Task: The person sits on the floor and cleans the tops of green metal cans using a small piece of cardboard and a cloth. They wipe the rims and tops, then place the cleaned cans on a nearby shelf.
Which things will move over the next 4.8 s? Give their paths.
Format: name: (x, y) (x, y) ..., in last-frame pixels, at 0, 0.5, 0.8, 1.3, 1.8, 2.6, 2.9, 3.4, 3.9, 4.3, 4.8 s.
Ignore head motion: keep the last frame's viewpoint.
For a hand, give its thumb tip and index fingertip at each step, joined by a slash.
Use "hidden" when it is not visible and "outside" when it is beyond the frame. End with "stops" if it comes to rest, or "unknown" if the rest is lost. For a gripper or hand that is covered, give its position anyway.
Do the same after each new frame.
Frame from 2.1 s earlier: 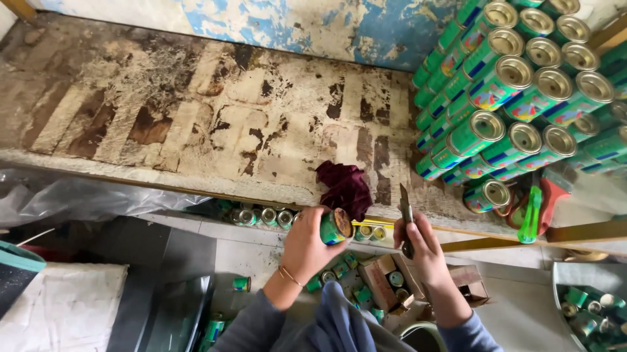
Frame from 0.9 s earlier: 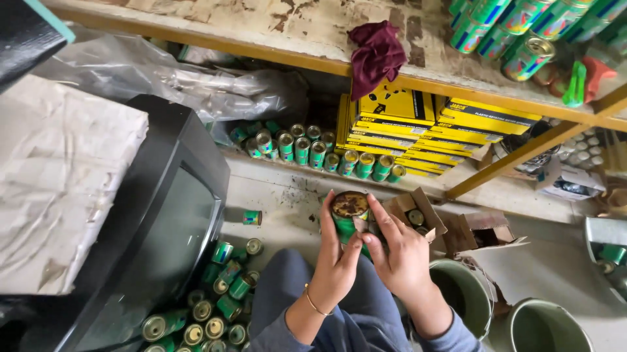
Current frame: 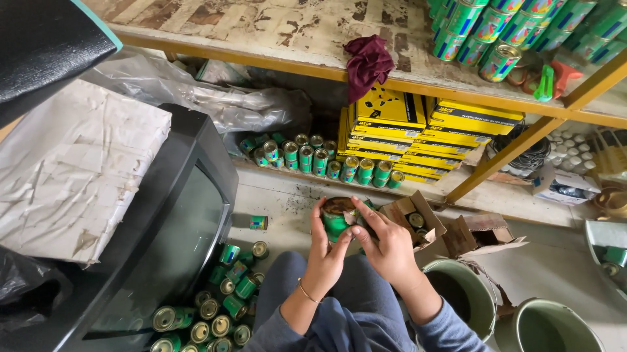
green can with rusty end: (338, 218) (338, 224) (338, 229) (338, 228) (338, 223) (337, 227) (341, 226) (339, 229) (340, 228) (354, 215) (473, 273)
metal utility knife: (353, 220) (355, 219) (356, 218) (357, 217) (355, 217) (364, 216) (375, 213) (362, 236) (365, 234) (387, 237) (472, 314)
left hand: (348, 229)/(329, 199) (341, 230)/(326, 202) (338, 230)/(336, 205) (339, 225)/(332, 207) (345, 230)/(325, 194) (349, 239)/(331, 201) (350, 240)/(336, 202) (346, 238)/(338, 207) (347, 239)/(340, 206) (366, 226)/(344, 199) (392, 233)/(375, 208)
right hand: (355, 230)/(357, 198) (372, 215)/(365, 194) (359, 232)/(353, 209) (360, 221)/(352, 203) (354, 229)/(351, 196) (371, 225)/(362, 203) (384, 216)/(371, 202) (364, 247)/(372, 203) (369, 244)/(375, 201) (369, 253)/(379, 210) (480, 278)/(480, 275)

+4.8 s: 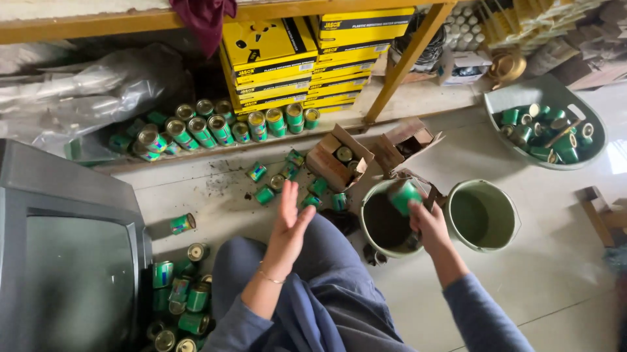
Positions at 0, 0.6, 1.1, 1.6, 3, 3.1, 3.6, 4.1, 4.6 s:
green can with rusty end: (405, 198) (418, 190) (416, 138) (410, 141) hidden hidden hidden hidden hidden
metal utility knife: (412, 238) (405, 226) (432, 140) (437, 145) (297, 161) (304, 161) (305, 165) (320, 162) (342, 172)
small green metal can: (265, 196) (265, 196) (265, 196) (265, 196) (256, 175) (251, 168) (242, 164) (247, 174) (232, 154)
left hand: (311, 208)/(286, 182) (265, 196)/(267, 182) (252, 181)/(254, 174) (259, 180)/(261, 173) (265, 186)/(249, 175) (261, 178)/(245, 165) (237, 169)/(257, 168) (236, 177)/(256, 177) (232, 165)/(249, 159)
right hand: (411, 202)/(411, 197) (433, 188)/(414, 191) (412, 141)/(432, 134) (404, 144)/(415, 133) (288, 167)/(286, 145) (289, 158)/(285, 138) (288, 160)/(285, 141) (304, 167)/(305, 146) (252, 183)/(249, 138)

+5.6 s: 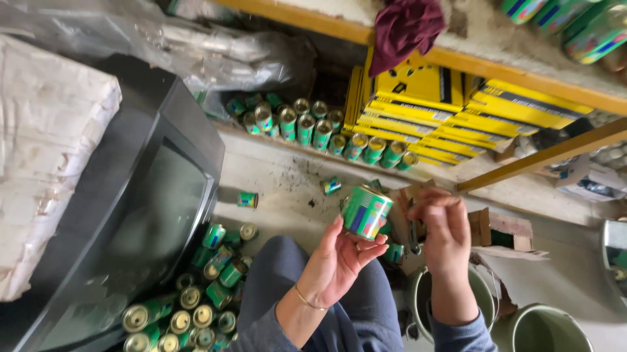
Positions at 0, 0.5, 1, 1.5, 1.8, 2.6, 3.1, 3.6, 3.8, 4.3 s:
small green metal can: (365, 212) (343, 197) (344, 224) hidden hidden (354, 217) stops
small green metal can: hidden hidden hidden (249, 229) (279, 215) (281, 211) (316, 205) (358, 236) (388, 238) (470, 156)
left hand: (339, 217)/(370, 237) (356, 215)/(339, 183) (231, 259)/(210, 250) (265, 235)/(236, 221) (279, 234)/(251, 210) (285, 219)/(264, 193) (292, 205)/(292, 179) (342, 231)/(352, 195) (381, 246)/(373, 201) (456, 165)/(440, 127)
right hand: (434, 206)/(429, 208) (338, 209)/(339, 178) (344, 233)/(345, 216) (314, 207)/(311, 189) (300, 207)/(282, 202) (289, 242)/(292, 198) (322, 243)/(339, 181) (359, 275)/(382, 220) (390, 275)/(409, 210) (462, 179)/(479, 143)

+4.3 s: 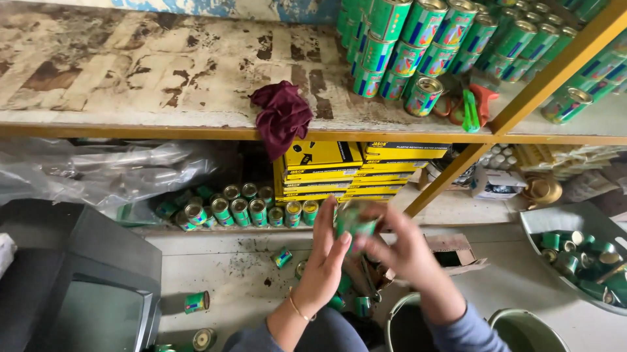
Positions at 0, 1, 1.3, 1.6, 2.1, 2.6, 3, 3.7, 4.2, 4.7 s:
small green metal can: (356, 223) (428, 94) outside outside outside outside outside outside hidden hidden
small green metal can: (390, 18) (390, 18) (390, 18) (390, 18) (390, 18) (390, 18) (390, 18) (390, 18) (391, 15) outside
left hand: (346, 235)/(331, 200) (293, 252)/(299, 238) (296, 245)/(302, 232) (295, 248)/(302, 235) (285, 249)/(292, 237) (284, 251)/(291, 239) (337, 128)/(342, 109) (397, 25)/(380, 8) (399, 22)/outside (383, 16)/outside
right hand: (357, 243)/(360, 209) (441, 100)/(444, 88) (481, 1)/outside unknown

